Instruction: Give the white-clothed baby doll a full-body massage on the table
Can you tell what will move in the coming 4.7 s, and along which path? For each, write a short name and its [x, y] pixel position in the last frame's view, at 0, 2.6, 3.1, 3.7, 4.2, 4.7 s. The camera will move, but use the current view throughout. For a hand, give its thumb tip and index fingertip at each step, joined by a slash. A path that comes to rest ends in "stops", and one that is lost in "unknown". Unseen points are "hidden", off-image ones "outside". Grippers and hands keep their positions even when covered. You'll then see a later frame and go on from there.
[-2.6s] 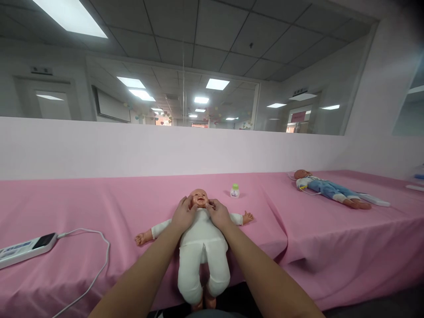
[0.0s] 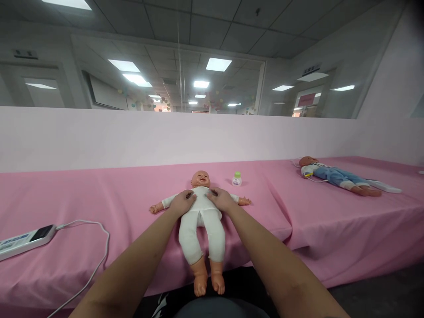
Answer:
left hand: [196, 195]/[194, 193] [204, 161]/[211, 166] [175, 179]/[199, 178] [165, 180]/[187, 177] [169, 182]/[193, 180] [191, 185]/[202, 182]
right hand: [206, 195]/[208, 190] [215, 185]/[217, 175] [187, 218]/[192, 188] [170, 236]/[180, 196] [173, 230]/[183, 195] [178, 223]/[183, 188]

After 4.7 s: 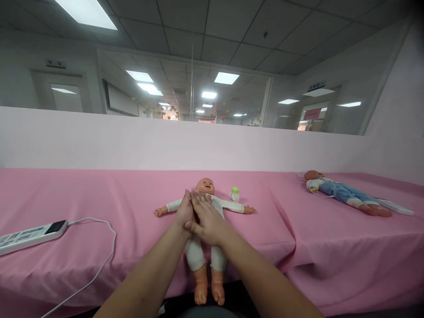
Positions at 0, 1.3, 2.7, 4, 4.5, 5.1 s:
right hand: [184, 226]/[190, 192] [212, 219]/[217, 204] [215, 211]/[219, 205] [201, 210]/[204, 199] [212, 203]/[214, 198] [213, 220]/[214, 209]

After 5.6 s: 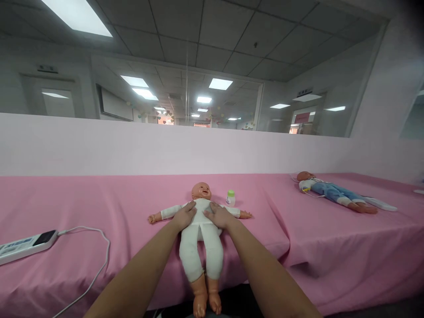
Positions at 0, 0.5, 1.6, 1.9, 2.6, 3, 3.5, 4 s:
right hand: [203, 211]/[210, 203] [215, 216]/[219, 209] [215, 215]/[216, 216] [218, 215]/[218, 220] [220, 216]/[221, 221] [218, 222]/[219, 225] [232, 206]/[233, 209] [233, 307]/[214, 275]

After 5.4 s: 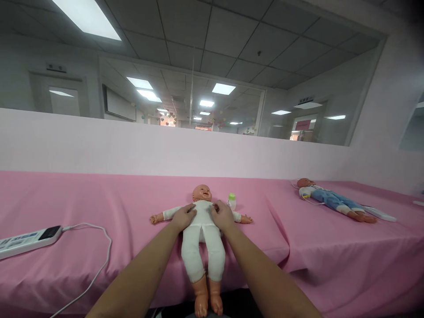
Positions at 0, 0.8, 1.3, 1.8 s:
right hand: [214, 209]/[213, 208] [221, 212]/[220, 213] [219, 213]/[220, 220] [218, 213]/[221, 220]

